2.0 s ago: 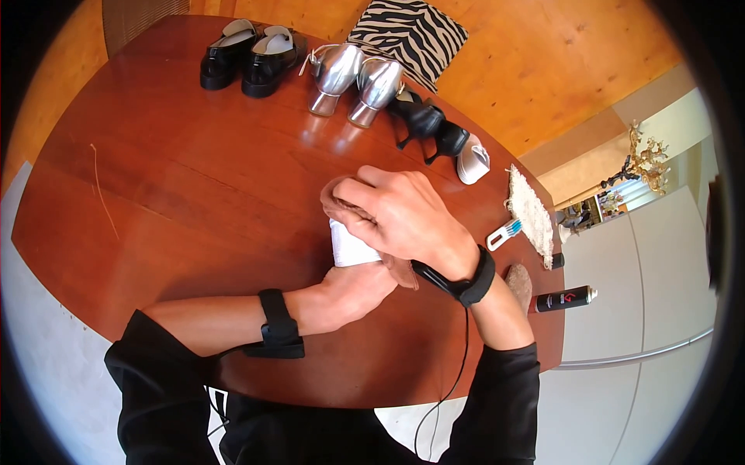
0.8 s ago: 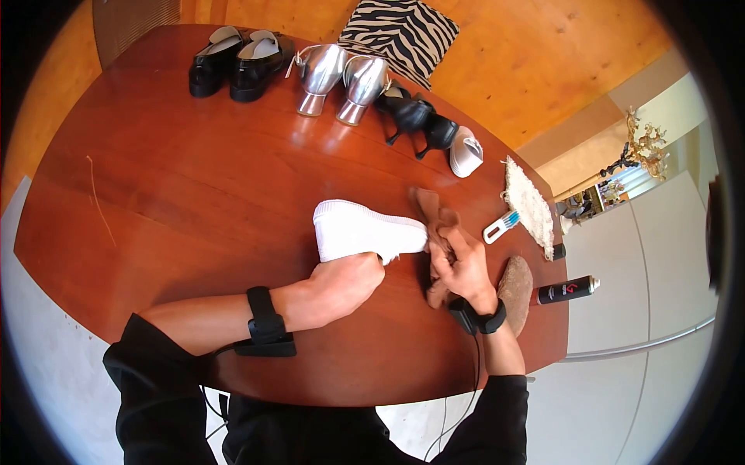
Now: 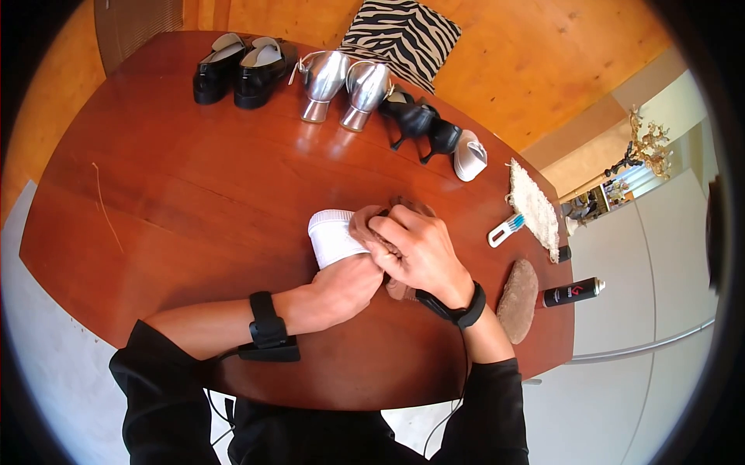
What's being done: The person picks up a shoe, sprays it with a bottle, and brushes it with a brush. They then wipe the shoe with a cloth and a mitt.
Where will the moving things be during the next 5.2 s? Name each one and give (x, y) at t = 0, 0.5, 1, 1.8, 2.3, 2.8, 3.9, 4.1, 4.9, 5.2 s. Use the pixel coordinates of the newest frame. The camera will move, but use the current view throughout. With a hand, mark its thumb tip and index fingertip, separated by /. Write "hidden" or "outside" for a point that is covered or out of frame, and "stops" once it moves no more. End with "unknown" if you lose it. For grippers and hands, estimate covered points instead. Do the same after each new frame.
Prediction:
white sneaker: (346, 237) (364, 233) (362, 235) (333, 237) (362, 224) (338, 230) (354, 232) (372, 227) (357, 232) (373, 226)
brown cloth: (382, 230) (453, 237) (423, 230) (354, 226) (412, 212) (440, 245) (447, 241) (457, 238) (449, 241) (459, 238)
left hand: (358, 285)/(366, 280) (349, 282)/(352, 276) (353, 283)/(353, 282) (370, 283)/(373, 284) (378, 262)/(358, 261) (381, 280)/(393, 270) (389, 271)/(385, 263) (391, 268)/(374, 256) (392, 265)/(389, 258) (389, 261)/(376, 248)
right hand: (374, 241)/(378, 230) (449, 244)/(451, 236) (419, 229)/(417, 214) (356, 234)/(354, 219) (410, 202)/(413, 196) (364, 269)/(366, 260) (389, 236)/(391, 231) (405, 216)/(406, 212) (388, 234)/(396, 223) (404, 217)/(407, 209)

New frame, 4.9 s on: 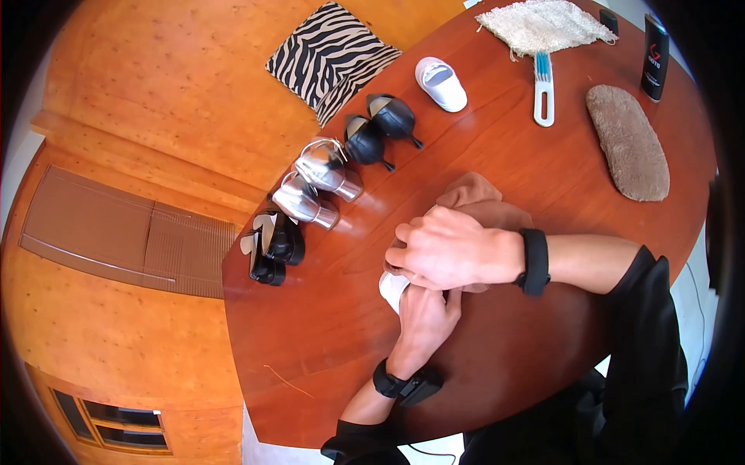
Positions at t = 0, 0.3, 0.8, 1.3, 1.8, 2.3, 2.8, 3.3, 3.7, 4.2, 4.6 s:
white sneaker: (400, 287) (415, 264) (422, 255) (421, 255) (409, 263) (422, 249) (404, 263) (420, 247) (418, 249) (423, 248) (423, 258)
brown cloth: (478, 207) (482, 195) (494, 185) (491, 192) (484, 194) (489, 183) (482, 198) (495, 175) (486, 183) (506, 171) (485, 184)
left hand: (456, 276)/(450, 273) (454, 274)/(436, 273) (451, 272)/(435, 276) (449, 272)/(437, 270) (450, 272)/(440, 268) (451, 270)/(432, 269) (452, 273)/(440, 267) (448, 266)/(433, 255) (449, 264)/(431, 256) (453, 285)/(428, 278) (458, 284)/(437, 280)
right hand: (416, 272)/(413, 257) (410, 250)/(410, 237) (419, 217)/(420, 205) (414, 231)/(422, 218) (416, 251)/(417, 236) (411, 213)/(424, 200) (416, 254)/(416, 239) (419, 207)/(425, 195) (415, 226)/(416, 211) (431, 200)/(438, 191) (421, 240)/(418, 228)

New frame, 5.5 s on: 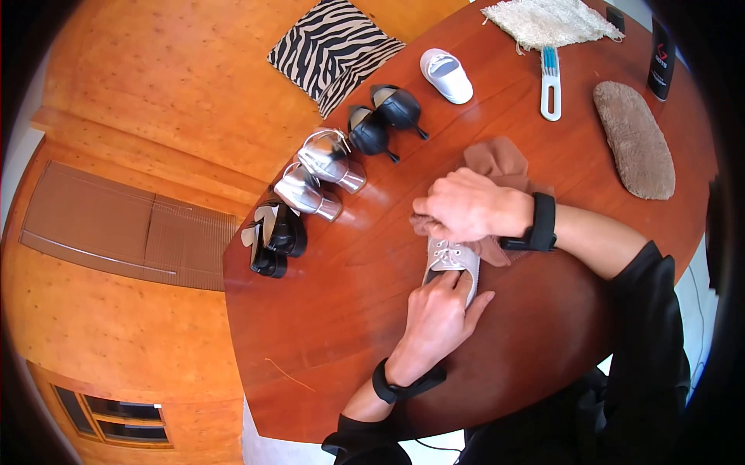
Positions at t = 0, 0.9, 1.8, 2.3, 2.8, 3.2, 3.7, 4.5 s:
white sneaker: (451, 257) (450, 247) (446, 250) (444, 256) (446, 248) (445, 252) (441, 257) (435, 277)
brown cloth: (495, 172) (506, 161) (501, 168) (497, 171) (501, 162) (502, 169) (491, 175) (484, 200)
left hand: (487, 294)/(466, 289) (484, 289)/(463, 285) (470, 282)/(451, 282) (463, 282)/(442, 284) (475, 286)/(442, 287) (473, 289)/(436, 287) (470, 292)/(437, 283) (464, 298)/(441, 287)
right hand: (434, 225)/(433, 215) (437, 202)/(439, 191) (435, 209)/(436, 199) (426, 217)/(432, 208) (434, 201)/(438, 190) (427, 219)/(433, 207) (427, 226)/(432, 212) (417, 257)/(420, 246)

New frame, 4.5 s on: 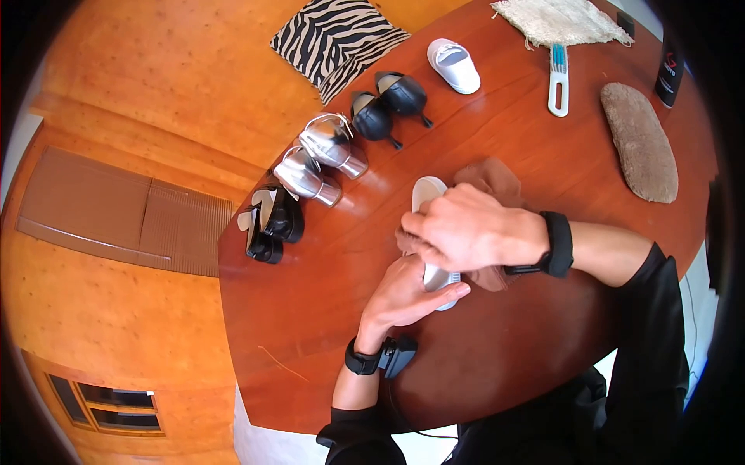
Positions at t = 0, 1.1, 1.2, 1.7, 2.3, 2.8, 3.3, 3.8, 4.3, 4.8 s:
white sneaker: (438, 266) (435, 250) (438, 242) (431, 252) (437, 243) (427, 236) (434, 246) (425, 233) (426, 234) (421, 244)
brown cloth: (490, 189) (494, 170) (504, 160) (502, 188) (508, 162) (496, 212) (508, 171) (497, 215) (515, 172) (508, 191)
left hand: (467, 289)/(443, 277) (467, 291)/(432, 280) (470, 292)/(424, 284) (443, 273)/(438, 273) (425, 263)/(429, 275) (397, 261)/(417, 275) (415, 261)/(440, 265) (391, 252)/(415, 276) (428, 248)/(433, 248) (429, 280)/(436, 275)
right hand: (421, 245)/(423, 234) (423, 212)/(432, 202) (428, 194)/(438, 185) (433, 250)/(433, 239) (434, 193)/(439, 182) (448, 293)/(450, 285) (433, 211)/(441, 202) (454, 299)/(463, 295) (453, 224)/(457, 217) (448, 259)/(461, 255)

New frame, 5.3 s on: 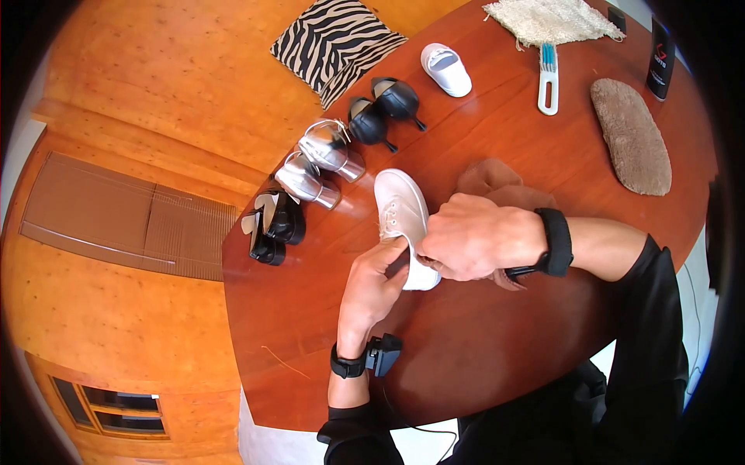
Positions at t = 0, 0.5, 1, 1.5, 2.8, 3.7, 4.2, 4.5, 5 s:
white sneaker: (404, 227) (401, 218) (409, 227) (386, 226) (369, 229) (354, 233) (347, 236) (392, 246) (408, 242)
brown cloth: (497, 191) (509, 196) (497, 191) (506, 196) (513, 198) (505, 200) (511, 178) (527, 161) (569, 195)
left hand: (406, 267)/(408, 239) (410, 249)/(412, 229) (420, 267)/(425, 254) (407, 256)/(402, 229) (344, 241)/(371, 214) (320, 242)/(341, 212) (320, 257)/(330, 225) (401, 281)/(399, 271) (426, 275)/(421, 272)
right hand: (443, 264)/(451, 256) (430, 241)/(428, 226) (446, 257)/(445, 248) (424, 243)/(422, 229) (435, 233)/(437, 223) (428, 245)/(434, 235) (452, 194)/(455, 197) (462, 175)/(465, 162) (530, 190)/(523, 154)

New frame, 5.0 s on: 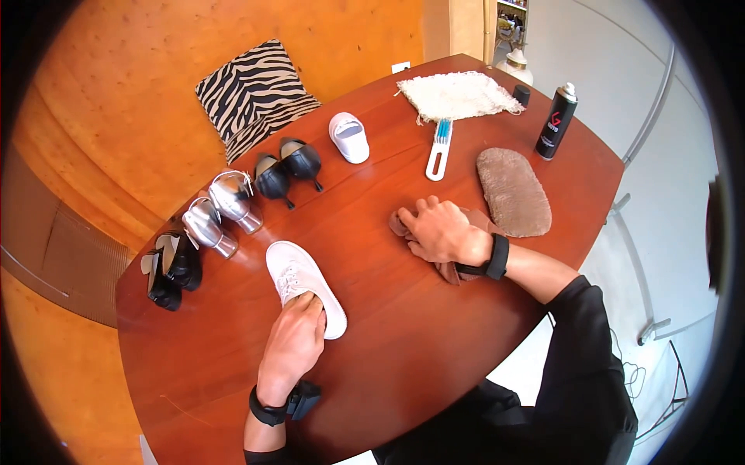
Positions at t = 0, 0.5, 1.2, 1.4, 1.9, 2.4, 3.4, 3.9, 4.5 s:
brown cloth: (448, 242) (417, 234) (478, 90) (479, 111) (474, 129) stops
fuzzy brown polishing mitt: (513, 192) (513, 192) (513, 192) (513, 192) (513, 192) (509, 192) (386, 198) (348, 254) (358, 253)
left hand: (322, 315)/(318, 313) (325, 298)/(322, 299) (323, 298)/(320, 304) (324, 296)/(322, 301) (324, 301)/(321, 304) (331, 311)/(329, 314) (324, 324)/(322, 330) (336, 312)/(323, 321) (325, 303)/(313, 291)
right hand: (413, 243)/(409, 213) (407, 204)/(407, 193) (488, 33)/(498, 27) (489, 73)/(503, 72) (499, 137)/(507, 129) (507, 182)/(529, 166) (424, 199)/(414, 179) (356, 274)/(336, 257) (363, 281)/(328, 270)

